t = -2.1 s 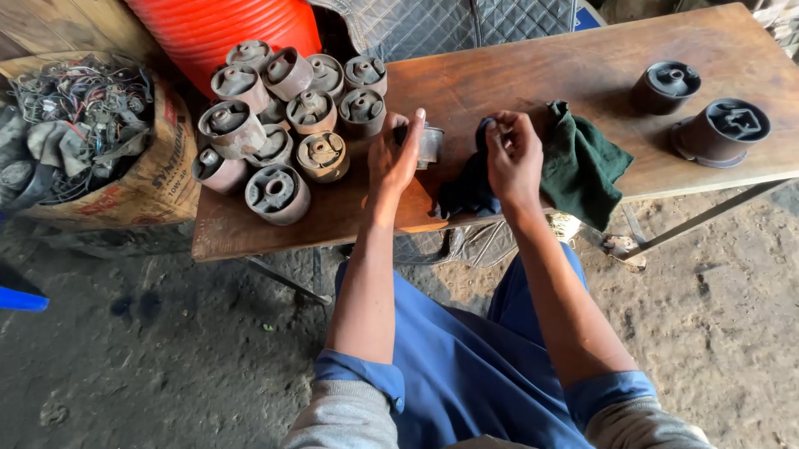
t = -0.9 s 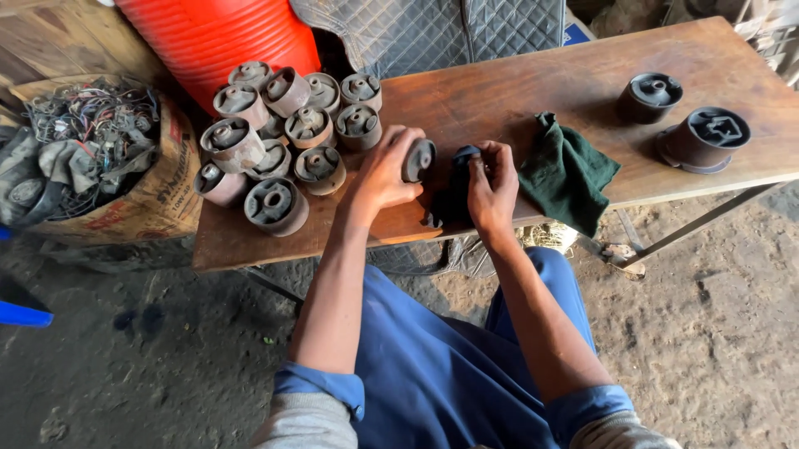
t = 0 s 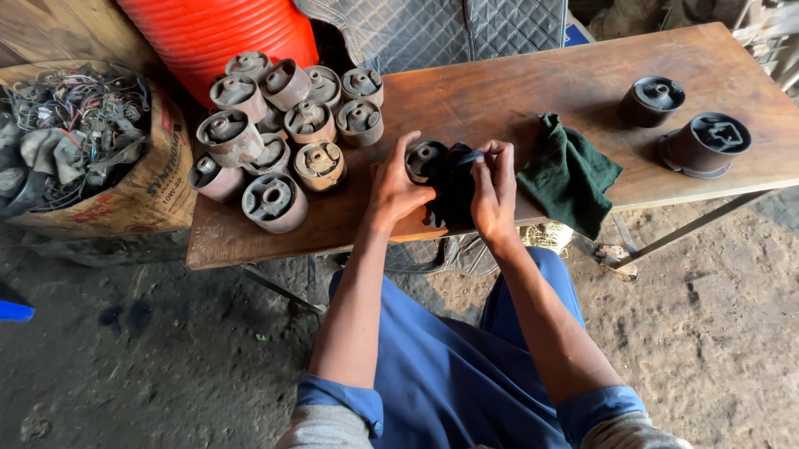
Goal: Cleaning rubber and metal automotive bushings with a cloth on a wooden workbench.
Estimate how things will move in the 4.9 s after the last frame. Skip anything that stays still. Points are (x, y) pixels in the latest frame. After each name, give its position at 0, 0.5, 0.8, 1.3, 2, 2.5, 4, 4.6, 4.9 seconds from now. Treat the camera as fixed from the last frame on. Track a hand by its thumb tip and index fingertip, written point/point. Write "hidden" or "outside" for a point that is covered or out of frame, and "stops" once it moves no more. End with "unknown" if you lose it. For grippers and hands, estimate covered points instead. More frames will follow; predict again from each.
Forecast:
blue cloth: (454, 187) (440, 178) (439, 181) (445, 175) (442, 177) (446, 174) (443, 189) (466, 178) (466, 184)
left hand: (429, 190)/(420, 129) (426, 179)/(430, 136) (441, 186)/(434, 143) (438, 187)/(429, 145) (442, 185)/(428, 145) (436, 185)/(425, 142) (416, 176)/(427, 130) (422, 175)/(422, 129) (416, 163)/(421, 128)
right hand: (480, 158)/(480, 153) (424, 181)/(445, 144) (431, 185)/(441, 140) (433, 182)/(442, 154) (420, 183)/(436, 132) (422, 178)/(443, 157) (441, 176)/(439, 168) (421, 186)/(414, 175) (406, 188)/(413, 178)

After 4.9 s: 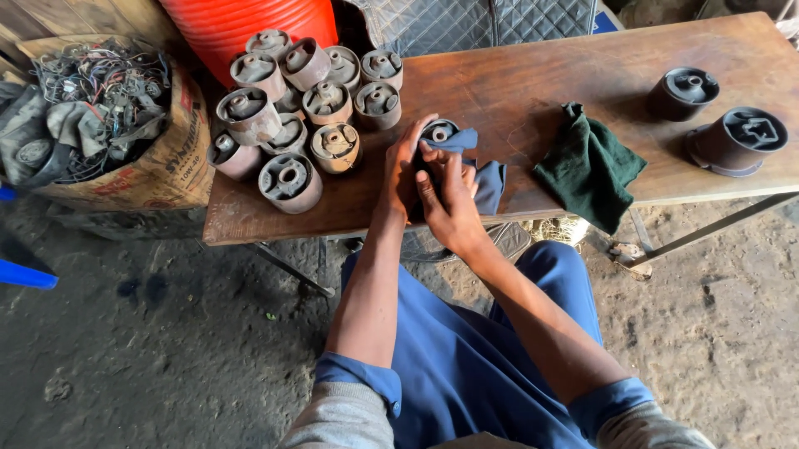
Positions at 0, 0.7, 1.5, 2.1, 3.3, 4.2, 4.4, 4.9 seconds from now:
blue cloth: (481, 172) (493, 173) (479, 184) (451, 186) stops
left hand: (431, 150)/(438, 114) (428, 156)/(438, 119) (426, 156)/(439, 120) (433, 182)/(426, 137) (424, 160)/(436, 129) (421, 162)/(433, 128) (420, 163)/(429, 121) (422, 164)/(430, 127)
right hand: (419, 173)/(427, 164) (431, 169)/(443, 160) (433, 160)/(452, 158) (434, 162)/(435, 151) (457, 162)/(462, 148) (454, 159)/(456, 158) (448, 148)/(455, 151) (445, 131)/(448, 127)

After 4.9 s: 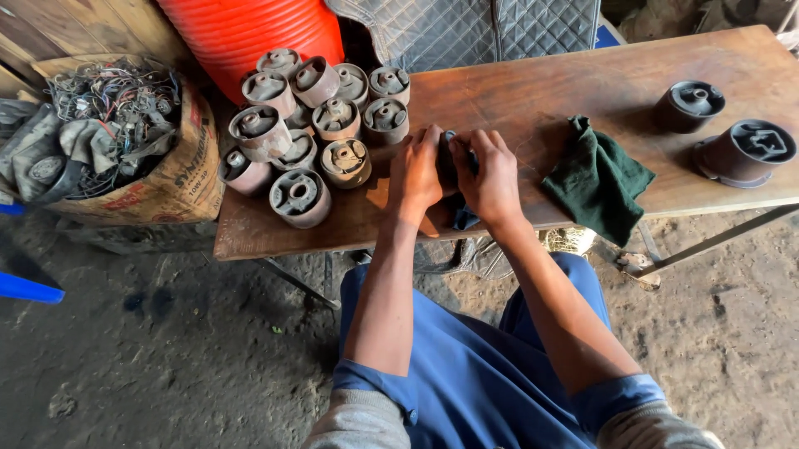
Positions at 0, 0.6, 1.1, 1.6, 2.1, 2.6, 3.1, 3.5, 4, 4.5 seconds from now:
blue cloth: (462, 197) (463, 195) (460, 196) (466, 192) (471, 188) (462, 202) (462, 212) (483, 186) (505, 190) (518, 168)
left hand: (430, 177)/(438, 141) (449, 169)/(441, 147) (432, 179)/(442, 140) (429, 176)/(438, 138) (451, 177)/(445, 144) (442, 200)/(440, 148) (420, 185)/(431, 145) (424, 170)/(434, 145) (460, 176)/(437, 132) (455, 189)/(432, 128)
right hand: (454, 145)/(456, 141) (459, 142)/(462, 137) (465, 154)/(459, 136) (462, 153)/(460, 138) (459, 128)/(460, 126) (459, 149)/(455, 141) (459, 165)/(448, 159) (473, 182)/(471, 178) (535, 157)/(532, 146) (523, 120)/(523, 115)

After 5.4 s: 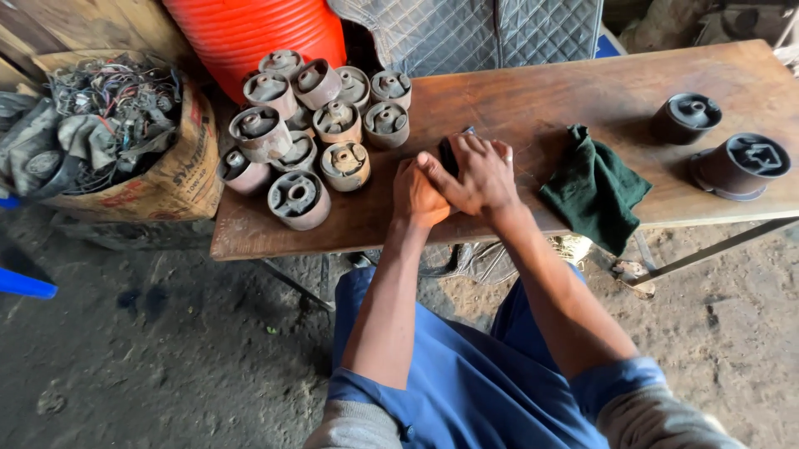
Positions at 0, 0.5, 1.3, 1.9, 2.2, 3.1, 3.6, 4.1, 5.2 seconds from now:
blue cloth: (464, 147) (485, 167) (512, 195) (493, 184) (492, 178) (479, 169) (470, 163) hidden (511, 179)
left hand: (449, 168)/(439, 151) (439, 161)/(437, 158) (439, 144)/(446, 157) (441, 161)/(445, 159) (431, 164)/(437, 162) (444, 167)/(441, 154) (443, 172)/(442, 161) (440, 155)/(442, 146) (479, 158)/(443, 139)
right hand: (424, 162)/(448, 146) (429, 219)/(454, 176) (429, 161)/(449, 132) (437, 180)/(456, 147) (428, 146)/(449, 128) (436, 132)/(448, 141) (445, 203)/(454, 166) (428, 129)/(439, 147) (540, 148)/(529, 141)

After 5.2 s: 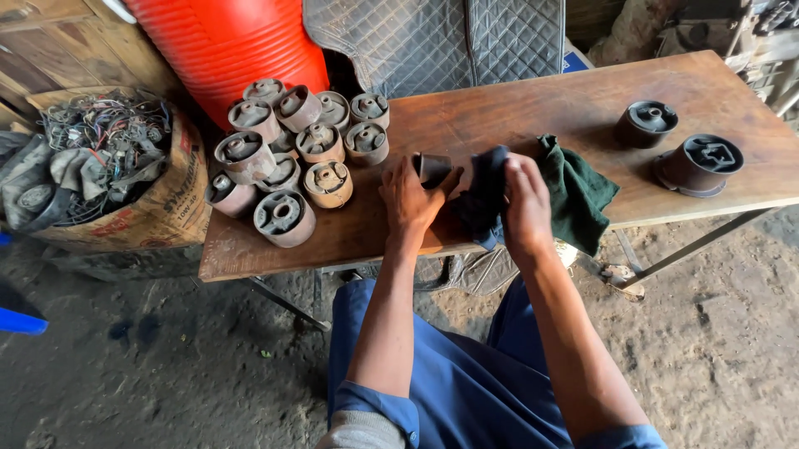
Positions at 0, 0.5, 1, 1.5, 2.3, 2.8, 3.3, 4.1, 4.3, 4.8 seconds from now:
small metal and rubber bushing: (432, 171) (421, 165) (420, 164) (420, 162) (416, 167) (415, 168) hidden hidden hidden (431, 161)
blue cloth: (486, 195) (487, 211) (455, 180) (448, 214) (493, 226) (500, 229) (451, 183) (452, 180) (451, 182) (505, 201)
left hand: (455, 176)/(421, 160) (426, 182)/(416, 168) (425, 166)/(420, 172) (435, 186)/(420, 156) (427, 166)/(427, 162) (422, 177)/(419, 165) (415, 161)/(421, 171) (423, 170)/(421, 163) (421, 165)/(419, 161) (458, 170)/(420, 145)
right hand: (510, 164)/(500, 158) (410, 164)/(427, 156) (403, 201)/(423, 165) (394, 151)/(426, 166) (392, 182)/(420, 149) (395, 180)/(419, 151) (401, 202)/(421, 167) (417, 199)/(428, 169) (430, 204)/(428, 190) (550, 164)/(530, 170)

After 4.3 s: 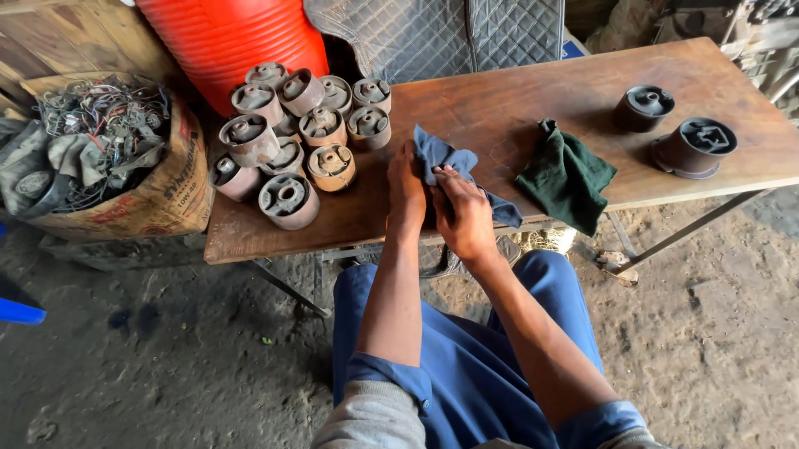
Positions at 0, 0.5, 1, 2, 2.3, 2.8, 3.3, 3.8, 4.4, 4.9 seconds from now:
blue cloth: (452, 167) (505, 186) (455, 156) (437, 150) (442, 153) (449, 182) (447, 150) (439, 142) (437, 157) (444, 157)
left hand: (421, 153)/(419, 149) (459, 157)/(421, 132) (443, 155)/(421, 154) (421, 157)/(426, 160) (431, 162)/(425, 161) (435, 175)/(430, 158) (426, 155)/(428, 155) (418, 162)/(425, 157) (422, 163)/(428, 165) (426, 159)/(429, 157)
right hand: (431, 189)/(430, 175) (549, 149)/(529, 156) (439, 152)/(438, 152) (408, 165)/(429, 137) (414, 186)/(432, 152) (404, 134)/(427, 136) (415, 189)/(431, 161) (410, 149)/(427, 136) (411, 138)/(427, 131) (411, 185)/(431, 158)

